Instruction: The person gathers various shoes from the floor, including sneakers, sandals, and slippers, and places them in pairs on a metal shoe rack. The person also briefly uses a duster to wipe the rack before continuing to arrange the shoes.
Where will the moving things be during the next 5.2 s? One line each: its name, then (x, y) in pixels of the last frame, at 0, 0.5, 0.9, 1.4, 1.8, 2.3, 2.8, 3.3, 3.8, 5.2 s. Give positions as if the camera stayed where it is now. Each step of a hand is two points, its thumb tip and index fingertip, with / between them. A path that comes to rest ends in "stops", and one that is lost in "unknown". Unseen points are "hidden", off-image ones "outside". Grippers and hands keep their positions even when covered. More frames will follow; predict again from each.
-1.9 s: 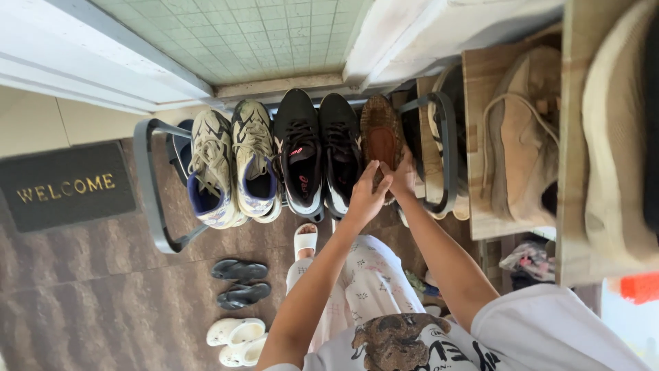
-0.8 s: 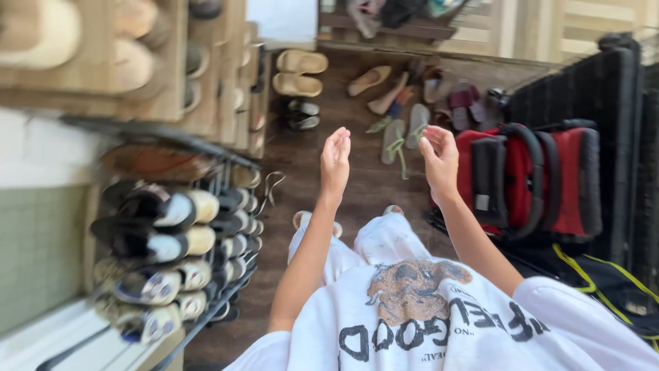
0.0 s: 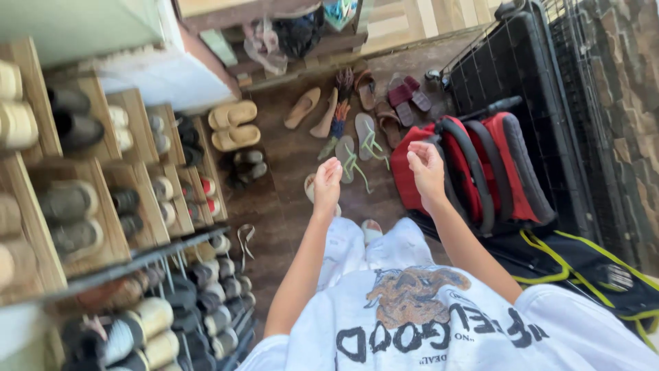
beige flat shoe: (303, 107) (303, 107) (303, 107) (303, 107) (311, 120) (308, 107) (240, 122) (95, 334) (34, 370) (77, 272)
beige flat shoe: (325, 115) (325, 115) (325, 115) (325, 115) (326, 121) (327, 107) (277, 112) (120, 294) (41, 345) hidden
left hand: (340, 167)/(334, 158) (321, 120)/(317, 117) (322, 125)/(317, 124) (302, 145)/(299, 141) (311, 150)/(305, 141) (315, 138)/(306, 133) (273, 164)/(262, 145) (179, 331)/(154, 310) (73, 361)/(90, 337) (85, 288)/(92, 287)
right hand: (408, 154)/(410, 144) (364, 118)/(366, 112) (337, 118)/(338, 114) (322, 136)/(323, 135) (324, 138)/(327, 138) (336, 124)/(339, 125) (297, 124)/(298, 123) (178, 258)/(185, 254) (109, 294)/(115, 289) (103, 263)/(116, 236)

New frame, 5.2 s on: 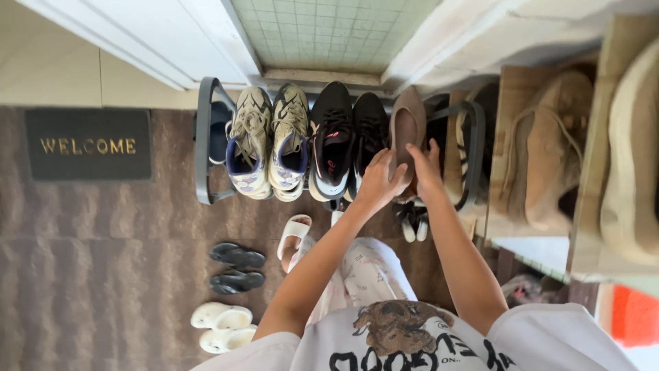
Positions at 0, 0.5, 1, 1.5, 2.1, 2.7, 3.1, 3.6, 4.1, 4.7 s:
beige flat shoe: (408, 129) (345, 105) stops
grey sandal with green straps: (470, 267) (470, 267) (470, 267) (470, 267) (470, 267) (445, 250) (447, 255) (527, 313) outside outside
grey sandal with green straps: (493, 283) (493, 283) (493, 283) (493, 283) (493, 283) (464, 272) (465, 277) (536, 323) outside outside
left hand: (405, 165)/(392, 152) (502, 249)/(501, 224) outside outside (513, 331)/(511, 317) (442, 260)/(441, 255) (442, 263)/(442, 251) (523, 323)/(525, 312) outside outside
right hand: (409, 145)/(432, 141) (521, 243)/(536, 227) outside outside (530, 368)/(529, 363) (453, 272)/(455, 270) (462, 275)/(460, 281) (530, 329)/(535, 324) outside outside

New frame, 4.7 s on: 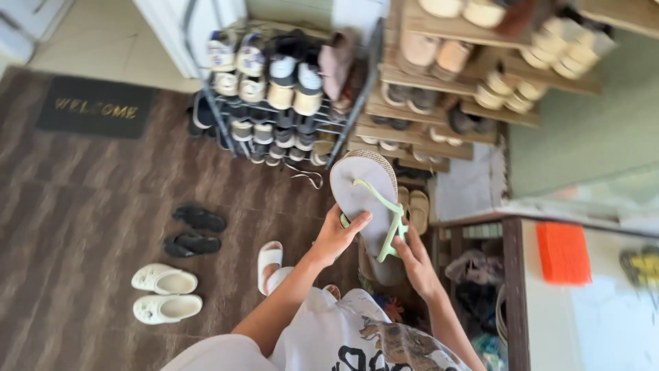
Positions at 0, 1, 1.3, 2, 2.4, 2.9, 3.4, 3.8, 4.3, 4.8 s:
beige flat shoe: (336, 64) (336, 64) (336, 64) (314, 116) (309, 114) (316, 115) (319, 140) stops
grey sandal with green straps: (371, 204) (301, 111) (332, 91) (342, 120) (340, 122) (350, 127) (350, 127) (350, 127) (350, 127) hidden
grey sandal with green straps: (368, 211) (295, 115) (323, 94) (334, 120) (333, 124) (341, 128) (341, 128) (341, 128) (341, 128) hidden
left hand: (374, 219)/(367, 212) (281, 125)/(276, 122) (317, 128)/(315, 127) (309, 143)/(313, 127) (310, 144)/(315, 129) (317, 148)/(322, 138) (377, 251)/(386, 242) (401, 359)/(414, 356) outside outside
right hand: (391, 238)/(398, 217) (294, 153)/(325, 128) (318, 128)/(345, 105) (327, 156)/(343, 132) (334, 160)/(346, 135) (331, 165)/(351, 148) (370, 272)/(394, 267) outside outside outside

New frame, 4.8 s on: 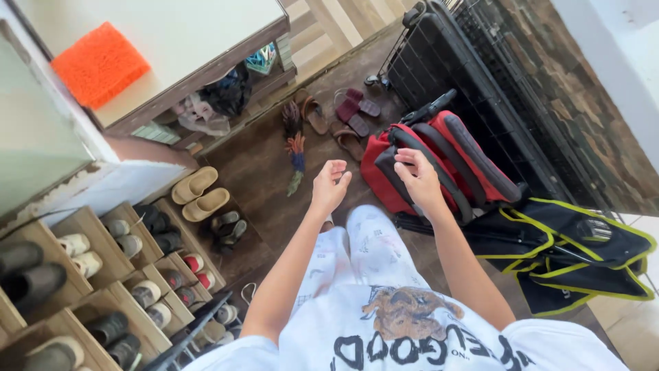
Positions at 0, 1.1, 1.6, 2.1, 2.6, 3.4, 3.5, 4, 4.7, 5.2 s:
pair of maroon slides: (355, 109) (355, 109) (361, 108) (361, 87) (334, 31) outside outside outside outside outside
left hand: (349, 174)/(344, 164) (349, 132)/(346, 131) (357, 133)/(355, 133) (359, 130)/(352, 126) (340, 97)/(326, 83) (218, 296)/(199, 280) (210, 362)/(203, 351) outside outside outside
right hand: (396, 165)/(398, 151) (359, 134)/(364, 132) (359, 131)/(362, 123) (360, 117)/(368, 113) (337, 79)/(351, 69) (148, 306)/(111, 269) outside outside outside outside

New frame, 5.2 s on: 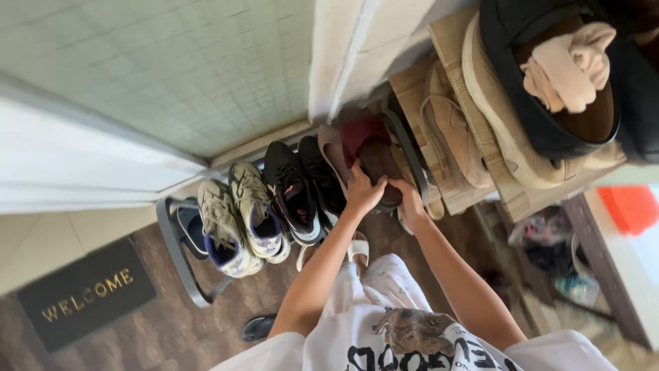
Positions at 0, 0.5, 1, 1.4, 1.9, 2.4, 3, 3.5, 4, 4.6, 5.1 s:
pair of maroon slides: (371, 155) (382, 140) (345, 158) stops
brown sandal with orange woven straps: (516, 261) (516, 261) (516, 261) (516, 261) (516, 261) (516, 261) (516, 261) (516, 261) (492, 266) (598, 299) outside
brown sandal with orange woven straps: (496, 294) (496, 294) (496, 294) (496, 294) (496, 294) (496, 294) (496, 294) (496, 294) (492, 287) (654, 331) outside
left hand: (385, 181)/(358, 162) (402, 188)/(375, 157) (560, 297)/(557, 270) outside outside (622, 357)/(610, 341) (516, 287)/(512, 279) (462, 261)/(462, 256) (454, 251)/(456, 247) (535, 265)/(531, 270) (628, 273)/(620, 262)
right hand: (390, 179)/(397, 168) (406, 189)/(421, 171) (561, 310)/(573, 293) outside outside outside (513, 311)/(508, 311) (451, 275)/(449, 274) (442, 274)/(441, 274) (551, 307)/(551, 313) outside

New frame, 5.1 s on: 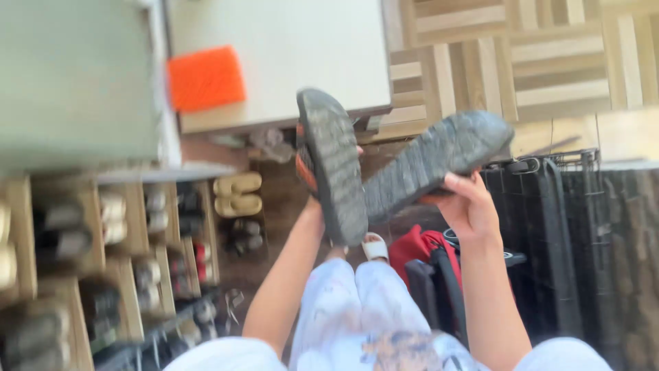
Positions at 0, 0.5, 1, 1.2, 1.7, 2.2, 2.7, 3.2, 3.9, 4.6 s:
brown sandal with orange woven straps: (332, 167) outside outside outside outside outside outside outside outside outside
brown sandal with orange woven straps: (435, 163) outside outside outside outside outside outside outside outside outside
left hand: (339, 150)/(331, 144) (173, 366)/(148, 344) outside outside outside outside outside outside outside outside
right hand: (446, 177)/(452, 156) (223, 340)/(236, 268) outside outside outside outside outside outside outside/(46, 364) outside

